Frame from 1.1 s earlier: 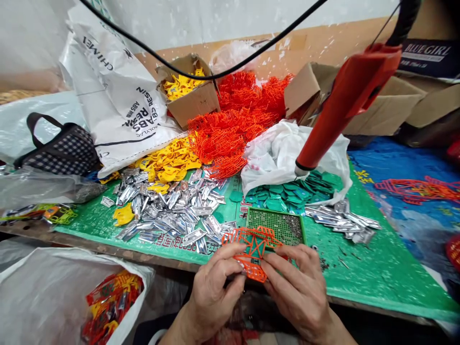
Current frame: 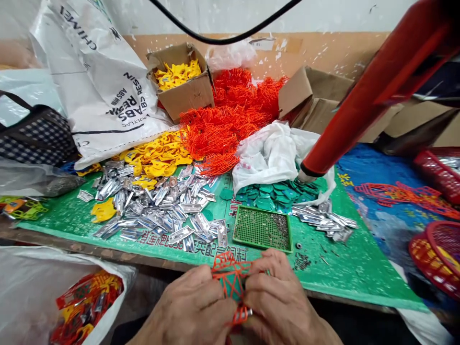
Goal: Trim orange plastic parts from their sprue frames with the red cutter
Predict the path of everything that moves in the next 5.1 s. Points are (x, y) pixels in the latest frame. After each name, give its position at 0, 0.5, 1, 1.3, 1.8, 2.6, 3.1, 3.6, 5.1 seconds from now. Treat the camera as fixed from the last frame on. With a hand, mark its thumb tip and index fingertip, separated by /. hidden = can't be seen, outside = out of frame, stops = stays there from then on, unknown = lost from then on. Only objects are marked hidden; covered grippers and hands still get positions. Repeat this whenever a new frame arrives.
red hanging electric tool: (374, 88) (374, 88) (374, 88) (330, 80) (283, 171) (278, 178) (283, 175) (289, 171) (310, 146)
orange plastic lattice frame with green insert: (231, 283) (235, 299) (236, 290) (229, 291) (215, 273) (213, 269) (213, 266) (213, 264) (206, 256)
left hand: (234, 311)/(242, 327) (244, 310)/(255, 328) (240, 289)/(250, 297) (235, 284)/(241, 294) (224, 262)/(229, 274) (222, 256)/(230, 260) unknown
right hand: (241, 304)/(248, 310) (244, 300)/(251, 302) (335, 167)/(360, 139) (281, 128)/(287, 114) (243, 203)/(252, 204) (240, 209)/(245, 207) unknown

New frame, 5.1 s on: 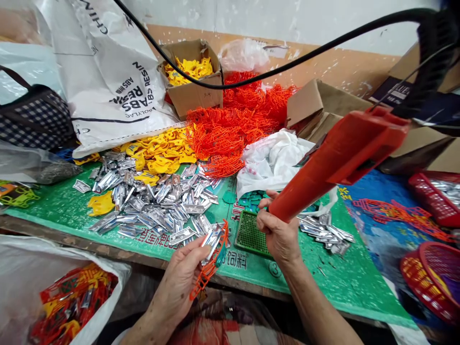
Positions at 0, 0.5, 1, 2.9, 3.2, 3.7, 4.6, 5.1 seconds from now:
red hanging electric tool: (332, 163) (375, 119) (372, 127) (303, 186) (304, 185) (360, 216) (371, 254) (382, 253)
orange plastic lattice frame with green insert: (211, 261) (210, 260) hidden (223, 267) (227, 273) (231, 276) (232, 286) (232, 290)
right hand: (258, 212)/(268, 197) (268, 209)/(279, 190) (322, 174)/(333, 153) (257, 205)/(265, 188) (258, 204)/(266, 191) (312, 224)/(324, 174) (287, 272)/(305, 206) (277, 278)/(293, 210)

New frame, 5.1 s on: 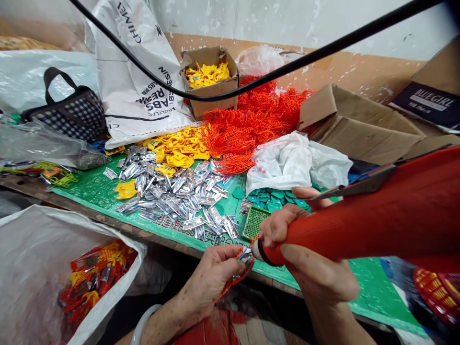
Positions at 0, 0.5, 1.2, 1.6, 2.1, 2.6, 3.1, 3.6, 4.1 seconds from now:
red hanging electric tool: (370, 222) (393, 196) (313, 181) (311, 182) (342, 173) (362, 224) (349, 225) (350, 225) (353, 217)
orange plastic lattice frame with green insert: (239, 268) (239, 279) (250, 254) (247, 255) (244, 252) (244, 253) (240, 254) stops
left hand: (251, 270)/(255, 269) (249, 272)/(254, 272) (247, 265)/(245, 278) (241, 260)/(248, 267) (241, 259)/(247, 256) (246, 250)/(253, 248) (246, 249)/(254, 248) (246, 249)/(252, 250) (249, 251)/(253, 254)
right hand: (282, 244)/(299, 193) (298, 214)/(321, 179) (268, 196)/(273, 197) (267, 197)/(272, 197) (283, 192)/(288, 191) (327, 234)/(340, 168) (290, 236)/(309, 178) (283, 243)/(301, 182) (278, 241)/(290, 185)

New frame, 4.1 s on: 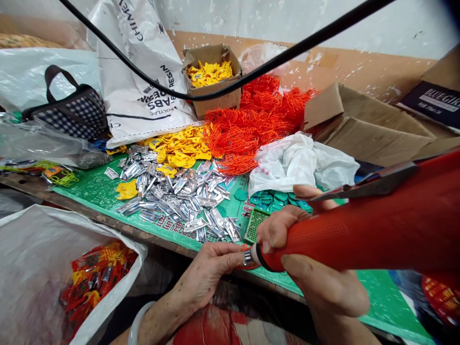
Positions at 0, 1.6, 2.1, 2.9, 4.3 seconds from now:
red hanging electric tool: (370, 228) (368, 183) (404, 118) stops
orange plastic lattice frame with green insert: (246, 263) (230, 298) (210, 276) (209, 258) (215, 239)
small silver trim piece: hidden hidden (232, 235) (217, 241) (223, 242)
left hand: (253, 257)/(257, 260) (226, 262)/(231, 249) (201, 240)/(199, 223) (200, 233)/(199, 223) (217, 248)/(221, 229)
right hand: (287, 253)/(299, 191) (299, 201)/(322, 184) (238, 231)/(229, 233) (220, 250)/(220, 249) (223, 246)/(221, 234)

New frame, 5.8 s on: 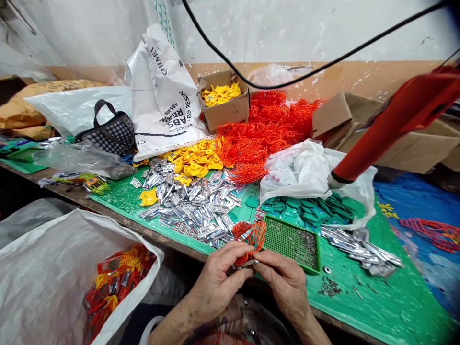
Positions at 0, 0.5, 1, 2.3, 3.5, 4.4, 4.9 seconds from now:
orange plastic lattice frame with green insert: (248, 240) (254, 246) (254, 245) (252, 251) (250, 257) (249, 253) (252, 256)
left hand: (251, 271)/(260, 254) (247, 271)/(270, 264) (246, 270)/(269, 262) (257, 284)/(266, 272) (255, 287)/(267, 283) (250, 277)/(269, 273) (253, 279)/(261, 261)
right hand: (254, 267)/(249, 261) (262, 276)/(254, 273) (262, 274)/(257, 270) (266, 282)/(262, 280) (266, 290)/(262, 289) (270, 276)/(262, 266) (267, 278)/(258, 275)

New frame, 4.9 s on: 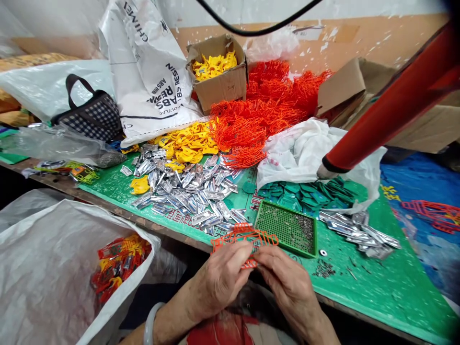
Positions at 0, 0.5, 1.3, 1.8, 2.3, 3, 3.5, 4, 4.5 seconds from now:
red hanging electric tool: (395, 107) (395, 107) (395, 107) (395, 107) (395, 107) (442, 59) (332, 160) (323, 164) (322, 165)
orange plastic lattice frame with green insert: (246, 243) (255, 250) (250, 257) (254, 258) (251, 289) (244, 284) (243, 267) (234, 256) (236, 253)
small silver trim piece: hidden hidden hidden hidden (259, 287) (251, 270) (249, 250) (241, 241) (242, 238)
left hand: (246, 266)/(254, 250) (239, 264)/(247, 271) (242, 270)/(247, 279) (247, 277)/(248, 284) (254, 302)/(246, 306) (254, 291)/(261, 301) (253, 262)/(258, 268) (245, 251)/(250, 260) (248, 249)/(255, 255)
right hand: (260, 265)/(251, 262) (267, 270)/(260, 267) (259, 276)/(256, 277) (258, 276)/(257, 277) (264, 282)/(267, 283) (348, 125)/(345, 101) (276, 188)/(282, 188) (273, 189)/(278, 191) (271, 190)/(277, 190)

